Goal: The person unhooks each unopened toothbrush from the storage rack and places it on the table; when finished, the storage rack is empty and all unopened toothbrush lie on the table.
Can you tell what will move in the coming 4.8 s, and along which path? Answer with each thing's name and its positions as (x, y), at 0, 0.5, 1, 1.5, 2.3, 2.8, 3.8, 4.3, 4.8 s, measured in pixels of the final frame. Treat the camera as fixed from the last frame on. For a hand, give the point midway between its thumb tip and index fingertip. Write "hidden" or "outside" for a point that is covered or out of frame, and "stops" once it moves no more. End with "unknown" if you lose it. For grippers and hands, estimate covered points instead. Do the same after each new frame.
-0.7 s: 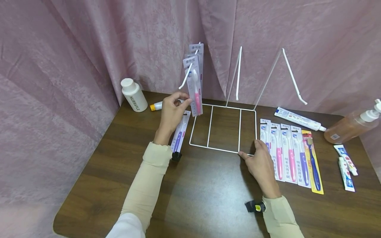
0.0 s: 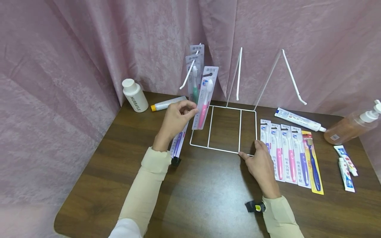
pink toothbrush in blister pack: (205, 98) (191, 122) (170, 131) (168, 132) (168, 134) (171, 135) stops
left hand: (196, 110) (183, 129) (165, 132) (164, 132) (165, 133) (166, 129) (190, 92) (190, 92) (190, 95)

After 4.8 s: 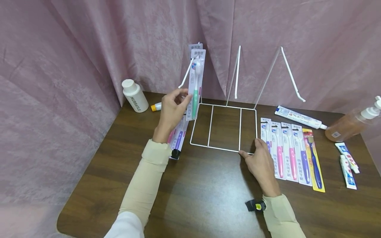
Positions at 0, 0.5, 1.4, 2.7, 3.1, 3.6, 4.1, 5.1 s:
green toothbrush in blister pack: (196, 85) (197, 86) (193, 97) (160, 127) (158, 132) (157, 133) (156, 141) (156, 141)
left hand: (189, 95) (191, 95) (187, 103) (159, 126) (158, 128) (157, 128) (157, 130) (176, 102)

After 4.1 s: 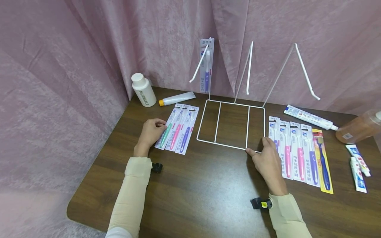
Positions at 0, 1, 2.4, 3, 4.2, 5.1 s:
purple toothbrush in blister pack: (207, 66) (207, 66) (210, 68) (216, 73) (176, 111) (157, 129)
left hand: (164, 125) (185, 98) (202, 82) (205, 85) (170, 115) (152, 128)

